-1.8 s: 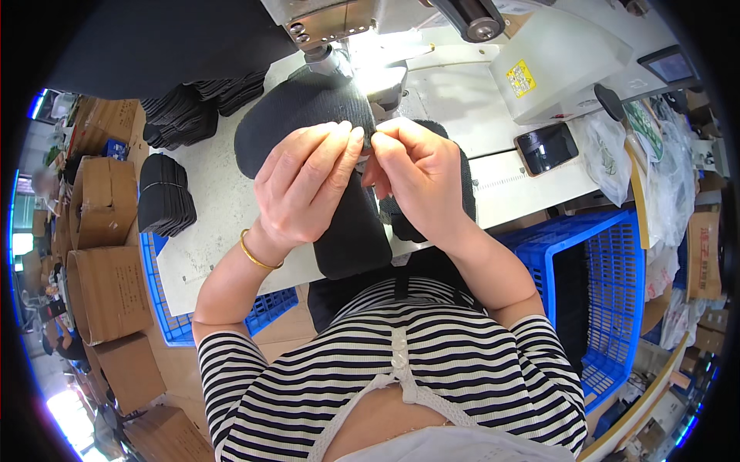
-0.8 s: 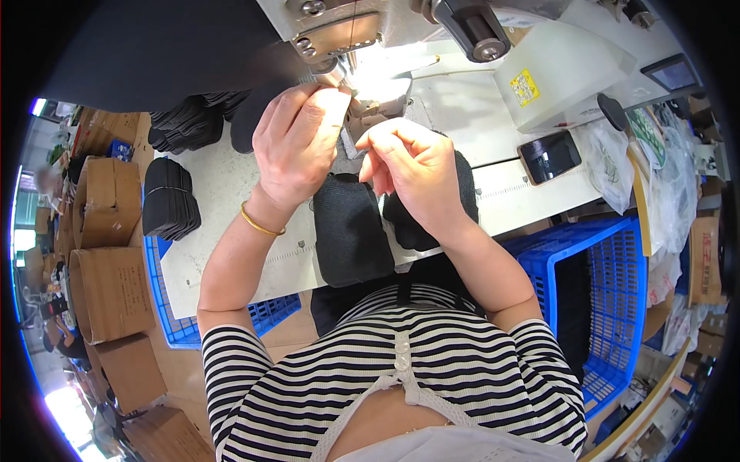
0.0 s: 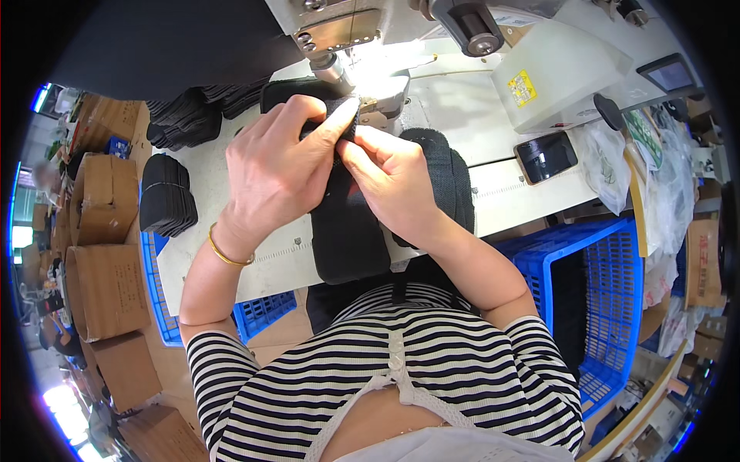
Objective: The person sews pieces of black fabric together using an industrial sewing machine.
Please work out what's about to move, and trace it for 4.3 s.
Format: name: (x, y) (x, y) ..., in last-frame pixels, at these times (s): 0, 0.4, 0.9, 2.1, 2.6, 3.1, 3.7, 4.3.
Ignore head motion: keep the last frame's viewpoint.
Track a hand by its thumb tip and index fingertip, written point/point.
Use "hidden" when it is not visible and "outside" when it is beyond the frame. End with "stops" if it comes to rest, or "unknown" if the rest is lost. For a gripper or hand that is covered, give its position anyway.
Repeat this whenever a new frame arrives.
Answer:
black layered fabric piece: (303, 95) (317, 117) (295, 91) hidden hidden hidden hidden hidden
smooth black fabric piece: (349, 231) (349, 231) (349, 231) (353, 219) (324, 180) (314, 162) (316, 120) (320, 113)
black mesh fabric piece: (443, 182) (443, 182) (443, 182) (416, 178) (349, 128) (318, 105) hidden hidden
left hand: (321, 142)/(348, 108) (342, 170)/(358, 132) (347, 146)/(354, 107) (344, 212)/(331, 176) (313, 166)/(303, 140) (292, 148)/(283, 128) (308, 70)/(299, 61) (293, 75)/(270, 58)
right hand: (341, 146)/(345, 163) (363, 146)/(357, 154) (359, 127)/(349, 142) (436, 187)/(453, 157) (394, 183)/(387, 150) (391, 195)/(395, 187) (376, 125)/(365, 144) (366, 127)/(355, 140)

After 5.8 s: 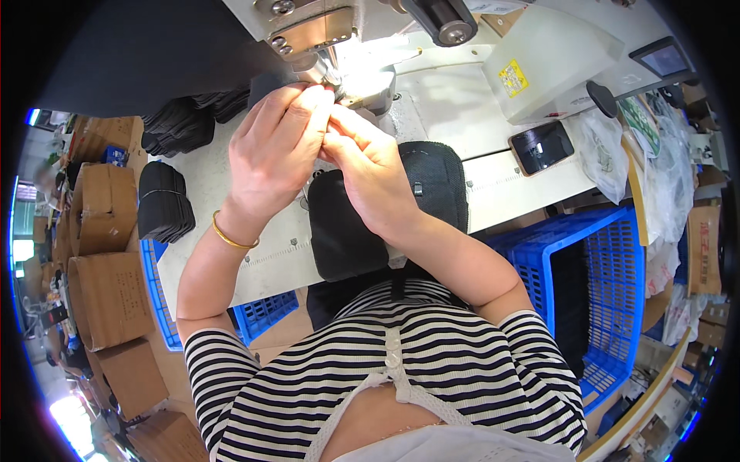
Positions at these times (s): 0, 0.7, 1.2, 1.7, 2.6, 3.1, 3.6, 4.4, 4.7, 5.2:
smooth black fabric piece: (268, 88) (312, 100) (270, 103) (307, 131) (284, 114) (242, 109) (238, 122) (306, 127) (320, 127) (300, 114)
left hand: (314, 137)/(326, 99) (293, 115)/(301, 86) (311, 148)/(334, 109) (322, 181)/(339, 151) (322, 159)/(335, 132) (314, 129)/(327, 102) (318, 117)/(326, 95) (319, 172)/(321, 110) (321, 166)/(321, 111) (319, 160)/(338, 125)
right hand: (321, 132)/(305, 102) (325, 134)/(310, 102) (339, 136)/(316, 115) (357, 170)/(346, 179) (367, 137)/(360, 164) (360, 121)/(341, 135) (356, 134)/(338, 145) (339, 145)/(322, 134) (347, 139)/(332, 126) (334, 168)/(340, 179)

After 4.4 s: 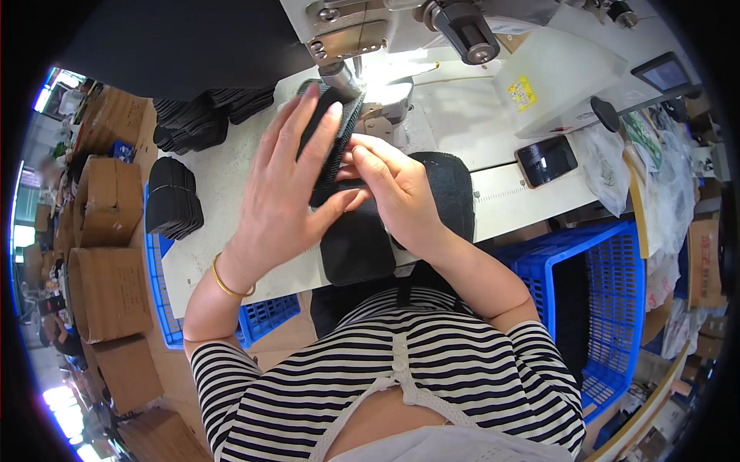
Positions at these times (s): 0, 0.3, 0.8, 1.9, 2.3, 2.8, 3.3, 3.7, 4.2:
smooth black fabric piece: (356, 240) (356, 240) (356, 240) (356, 240) (356, 240) (368, 228) (342, 193) (334, 189) (314, 163)
black mesh fabric piece: (445, 194) (445, 194) (445, 194) (445, 194) (445, 194) (424, 201) (380, 177) (383, 178) hidden
left hand: (334, 177)/(339, 117) (335, 171)/(337, 117) (335, 165)/(356, 132) (328, 137)/(318, 101) (266, 51)/(270, 51) (352, 223)/(327, 190) (317, 181)/(307, 157) (303, 181)/(292, 157) (308, 157)/(295, 134)
right hand: (356, 152)/(338, 141) (363, 146)/(347, 133) (349, 174)/(353, 185) (385, 152)/(377, 145) (414, 208)/(434, 165) (429, 199)/(441, 176) (388, 202)/(384, 189) (399, 217)/(396, 192) (392, 205)/(388, 177)

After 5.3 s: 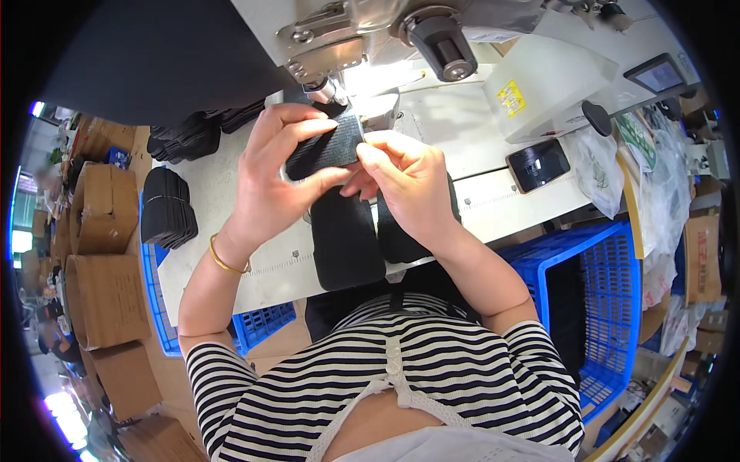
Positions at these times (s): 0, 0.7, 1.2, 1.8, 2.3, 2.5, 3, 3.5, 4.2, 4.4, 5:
smooth black fabric piece: (321, 141) (302, 121) (280, 103) (281, 105) (297, 129) (304, 135) (310, 154) (294, 127) (244, 122) (255, 123) (302, 123)
left hand: (338, 158)/(327, 125) (322, 179)/(332, 144) (319, 156)/(329, 120) (328, 148)/(333, 127) (318, 173)/(342, 138) (327, 180)/(346, 143) (337, 208)/(355, 192) (329, 171)/(343, 147) (318, 128)/(330, 111) (323, 130)/(334, 112) (277, 130)/(291, 102)
right hand: (363, 151)/(349, 155) (341, 181)/(318, 152) (328, 162)/(312, 124) (333, 158)/(318, 120) (344, 168)/(322, 145) (355, 177)/(334, 163) (363, 189)/(364, 203) (366, 151)/(359, 178) (361, 153)/(341, 164) (355, 162)/(336, 173) (341, 156)/(333, 167)

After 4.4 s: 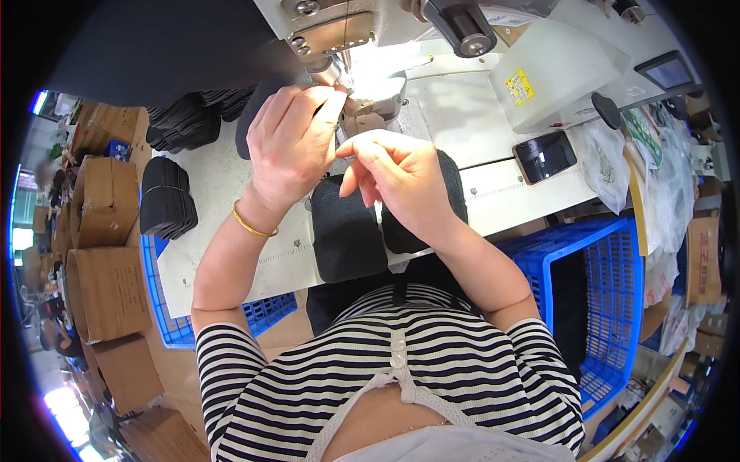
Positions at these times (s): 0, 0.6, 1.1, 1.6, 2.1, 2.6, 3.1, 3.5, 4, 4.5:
smooth black fabric piece: (254, 106) (304, 107) (311, 125) (293, 93) (321, 128) hidden hidden hidden hidden hidden
smooth black fabric piece: (348, 229) (348, 229) (348, 229) (348, 229) (348, 229) (348, 229) (335, 222) (309, 188) (310, 166) (310, 118)
black mesh fabric piece: (445, 191) (445, 191) (445, 191) (445, 191) (445, 191) (407, 195) (421, 180) (363, 162) hidden hidden
left hand: (326, 115)/(338, 96) (278, 115)/(292, 86) (334, 172)/(348, 140) (337, 144)/(348, 107) (312, 147)/(298, 106) (274, 73)/(261, 64) (331, 196)/(312, 168) (288, 161)/(278, 140) (295, 134)/(281, 113) (299, 61)/(295, 52)
right hand: (359, 148)/(339, 159) (345, 142)/(336, 153) (348, 158)/(348, 170) (357, 139)/(353, 161) (400, 174)/(425, 141) (410, 208)/(433, 169) (441, 188)/(453, 163) (386, 209)/(384, 195) (390, 193)/(392, 186) (370, 135)/(363, 157)

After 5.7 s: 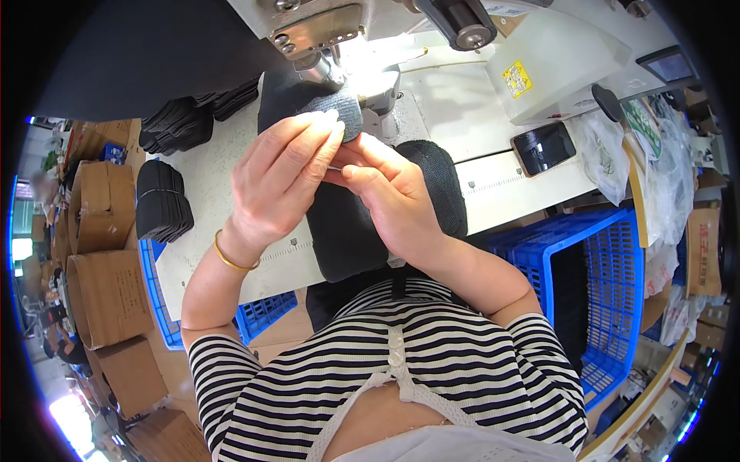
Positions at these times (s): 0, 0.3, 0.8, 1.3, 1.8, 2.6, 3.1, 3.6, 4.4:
smooth black fabric piece: (295, 102) (293, 96) (276, 87) (275, 83) (318, 132) (310, 137) (302, 125) (260, 106) (248, 144)
left hand: (314, 166)/(330, 130) (312, 161)/(328, 125) (316, 137)/(327, 102) (327, 131)/(331, 105) (299, 139)/(323, 102) (332, 203)/(345, 171) (335, 173)/(343, 145) (321, 141)/(332, 117) (328, 123)/(334, 93)
right hand: (347, 166)/(319, 134) (347, 158)/(318, 129) (337, 155)/(319, 103) (334, 156)/(321, 101) (346, 153)/(329, 111) (369, 170)/(357, 179) (368, 166)/(369, 185) (359, 121)/(343, 140) (357, 138)/(340, 153)

